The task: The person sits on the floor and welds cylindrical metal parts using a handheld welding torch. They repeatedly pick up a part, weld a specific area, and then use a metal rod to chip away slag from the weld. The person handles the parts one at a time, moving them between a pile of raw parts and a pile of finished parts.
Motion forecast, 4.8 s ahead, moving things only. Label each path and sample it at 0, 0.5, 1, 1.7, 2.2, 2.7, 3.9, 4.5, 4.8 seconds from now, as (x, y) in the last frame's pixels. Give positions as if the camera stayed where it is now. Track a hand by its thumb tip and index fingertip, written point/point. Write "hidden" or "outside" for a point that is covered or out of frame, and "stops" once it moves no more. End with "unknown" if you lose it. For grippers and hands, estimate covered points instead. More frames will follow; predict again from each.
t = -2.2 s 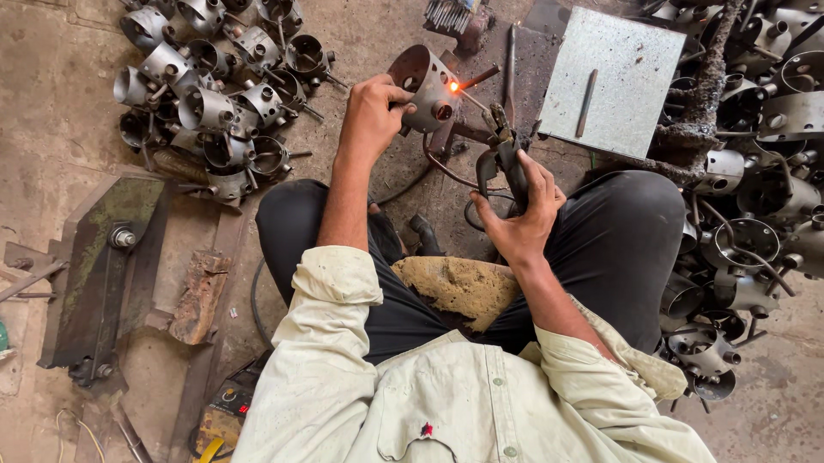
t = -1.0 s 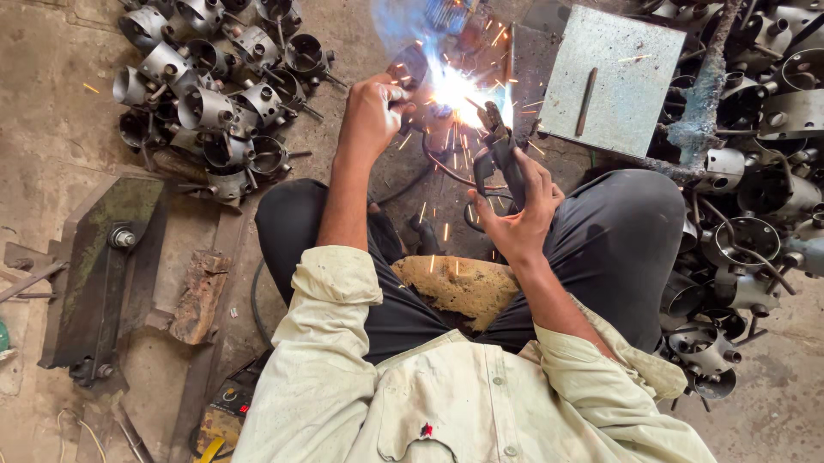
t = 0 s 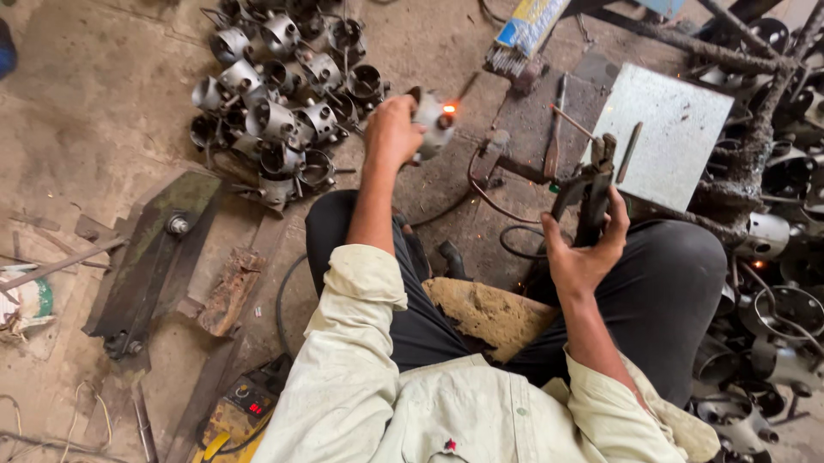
black welding electrode holder: (594, 190) (623, 199) (763, 294) (720, 360) (727, 355) (727, 355) hidden hidden hidden
perforated steel cylinder with rod: (429, 123) (379, 95) hidden hidden hidden hidden hidden hidden hidden
perforated steel cylinder with rod: (744, 427) (744, 427) (744, 427) (744, 427) (721, 433) (772, 437) (489, 134) stops
flat-tipped steel chisel: (556, 126) (556, 126) (556, 126) (556, 126) (556, 126) (556, 126) (557, 108) (611, 118) (568, 132)
left hand: (418, 129)/(411, 114) (397, 108)/(380, 61) (401, 110)/(400, 73) (423, 135)/(423, 107) (432, 154)/(430, 128) (481, 107)/(474, 66) (456, 161)/(481, 93) (454, 154)/(483, 95) (448, 155)/(485, 94)
right hand: (547, 215)/(612, 189) (607, 221)/(651, 198) (781, 322)/(747, 283) (685, 338)/(659, 322) (690, 419)/(749, 462) (778, 444)/outside (546, 131)/(561, 120) (574, 116)/(586, 104) (536, 131)/(541, 120)

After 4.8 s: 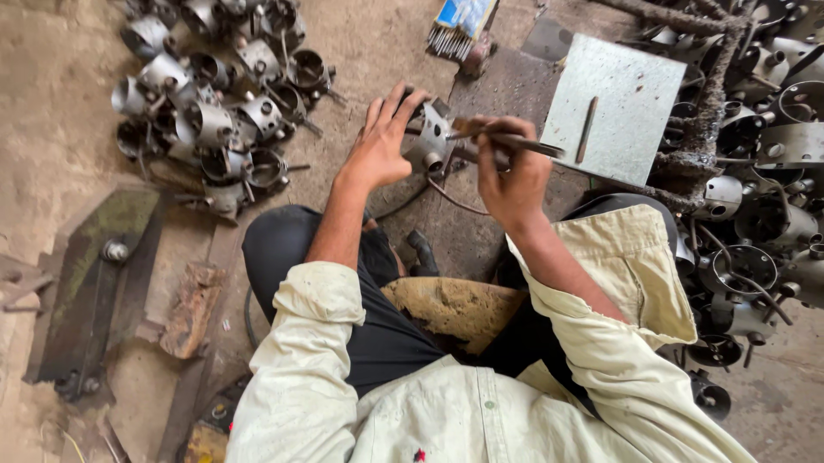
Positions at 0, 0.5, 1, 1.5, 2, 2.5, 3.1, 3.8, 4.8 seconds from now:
perforated steel cylinder with rod: (426, 139) (429, 140) (439, 136) (443, 120) (437, 150) (439, 155) (428, 138) stops
flat-tipped steel chisel: (509, 138) (526, 119) (639, 98) (675, 98) (659, 93) (645, 99) (517, 128) (513, 155) (532, 118)
left hand: (394, 164)/(423, 96) (395, 167)/(429, 99) (398, 162)/(439, 113) (419, 161)/(435, 111) (423, 119)/(392, 113) (404, 125)/(403, 129) (389, 124)/(388, 114) stops
right hand: (478, 137)/(481, 125) (486, 124)/(484, 116) (606, 87)/(606, 76) (665, 90)/(660, 77) (652, 87)/(648, 77) (626, 87)/(622, 83) (508, 128)/(509, 124) (480, 153)/(483, 146) (500, 117)/(494, 120)

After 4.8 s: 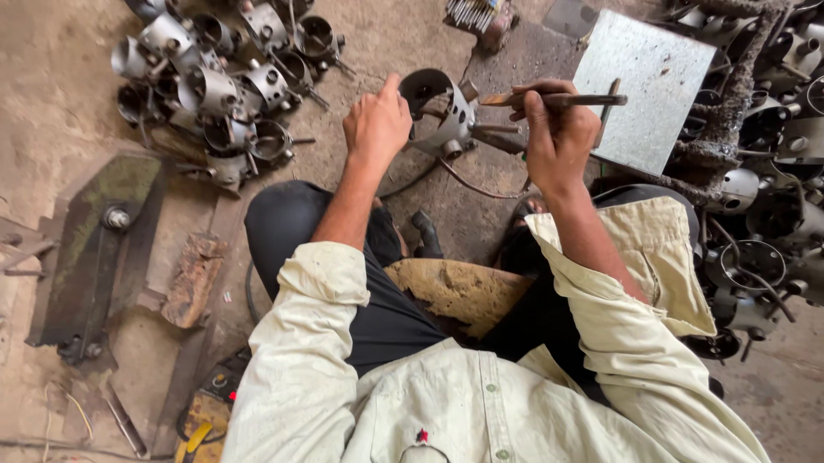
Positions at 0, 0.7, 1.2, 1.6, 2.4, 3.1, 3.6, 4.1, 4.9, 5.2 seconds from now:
black welding electrode holder: hidden hidden hidden hidden hidden (685, 304) outside (539, 174) (522, 174) (518, 172)
perforated steel cylinder with rod: (436, 113) (437, 116) (437, 113) (437, 109) (443, 104) (440, 106) (438, 96) stops
flat-tipped steel chisel: (551, 100) (516, 160) (574, 109) (585, 84) (649, 70) stops
left hand: (401, 98)/(396, 82) (401, 98)/(396, 85) (402, 100)/(397, 90) (435, 112)/(408, 55) (435, 147)/(410, 53) (433, 148)/(405, 56) (436, 135)/(403, 49) (429, 129)/(405, 52) (423, 130)/(403, 54) (422, 131)/(397, 55)
right hand: (516, 97)/(510, 99) (491, 148)/(490, 139) (569, 97)/(556, 99) (571, 95)/(599, 67) (756, 231)/(749, 240) (689, 286)/(671, 279) outside (506, 203)/(558, 154) (487, 206)/(529, 145) (492, 206)/(538, 147)

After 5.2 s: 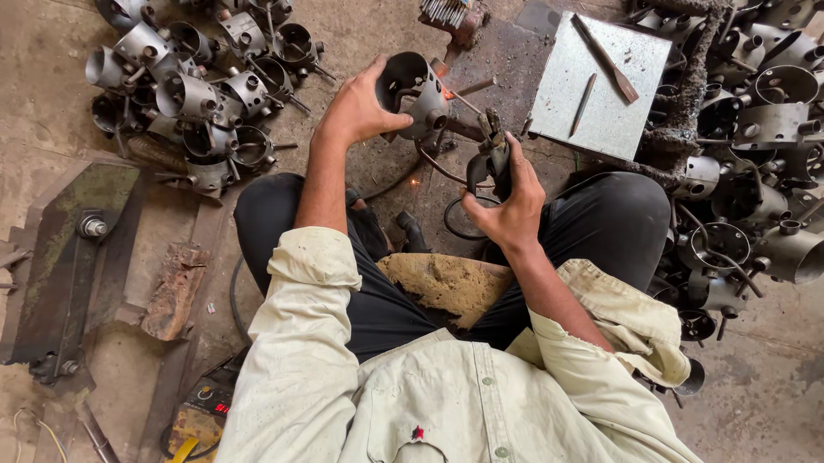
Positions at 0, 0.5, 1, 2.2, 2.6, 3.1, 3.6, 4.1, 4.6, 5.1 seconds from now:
black welding electrode holder: (496, 157) (494, 159) (491, 160) (488, 168) (486, 166) (506, 168) (567, 159) (642, 194) (615, 297) (588, 283)
perforated steel cylinder with rod: (412, 95) (411, 93) (411, 90) (414, 91) (415, 91) (411, 90) (400, 92) (196, 34) hidden hidden
left hand: (403, 127)/(376, 56) (406, 122)/(384, 50) (406, 121)/(380, 48) (401, 121)/(382, 50) (403, 120)/(382, 49) (401, 122)/(378, 52) (404, 114)/(352, 57) (266, 37)/(173, 24) (232, 12)/(215, 17) (348, 42)/(331, 31)
right hand: (472, 192)/(513, 131) (466, 189)/(508, 130) (463, 191)/(504, 135) (459, 193)/(500, 143) (457, 193)/(498, 142) (465, 183)/(514, 137) (525, 169)/(581, 138) (684, 188)/(670, 160) (648, 289)/(614, 286) (666, 354)/(668, 356)

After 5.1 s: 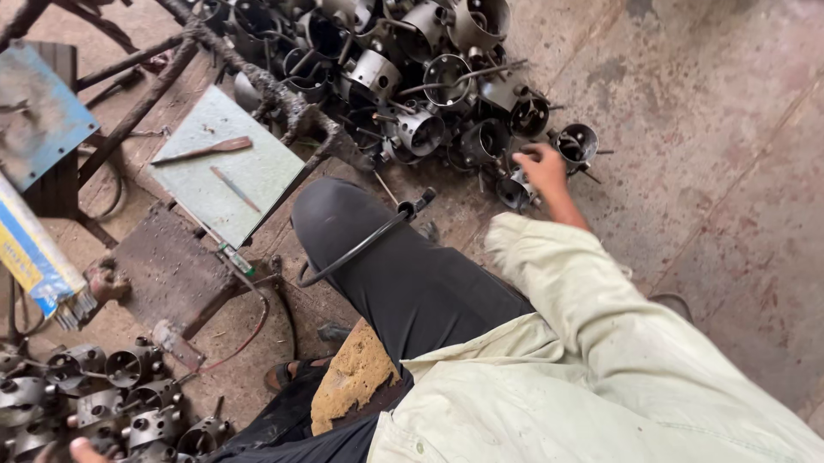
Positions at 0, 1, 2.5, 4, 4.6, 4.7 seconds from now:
perforated steel cylinder with rod: (520, 188) (493, 189) (101, 428) (86, 436) (73, 451) (69, 452)
flat-tipped steel chisel: (202, 152) (202, 152) (170, 166) (115, 333) (101, 294) (96, 301)
left hand: (73, 420)/(57, 433) (103, 399)/(78, 402) (116, 406)/(107, 393) (89, 414)/(83, 401) (85, 420)/(74, 409) (83, 421)/(71, 410)
right hand: (510, 158)/(518, 149) (482, 196)/(508, 157) (180, 180)/(178, 165) (91, 368)/(88, 361) (65, 327)/(76, 320) (59, 340)/(70, 332)

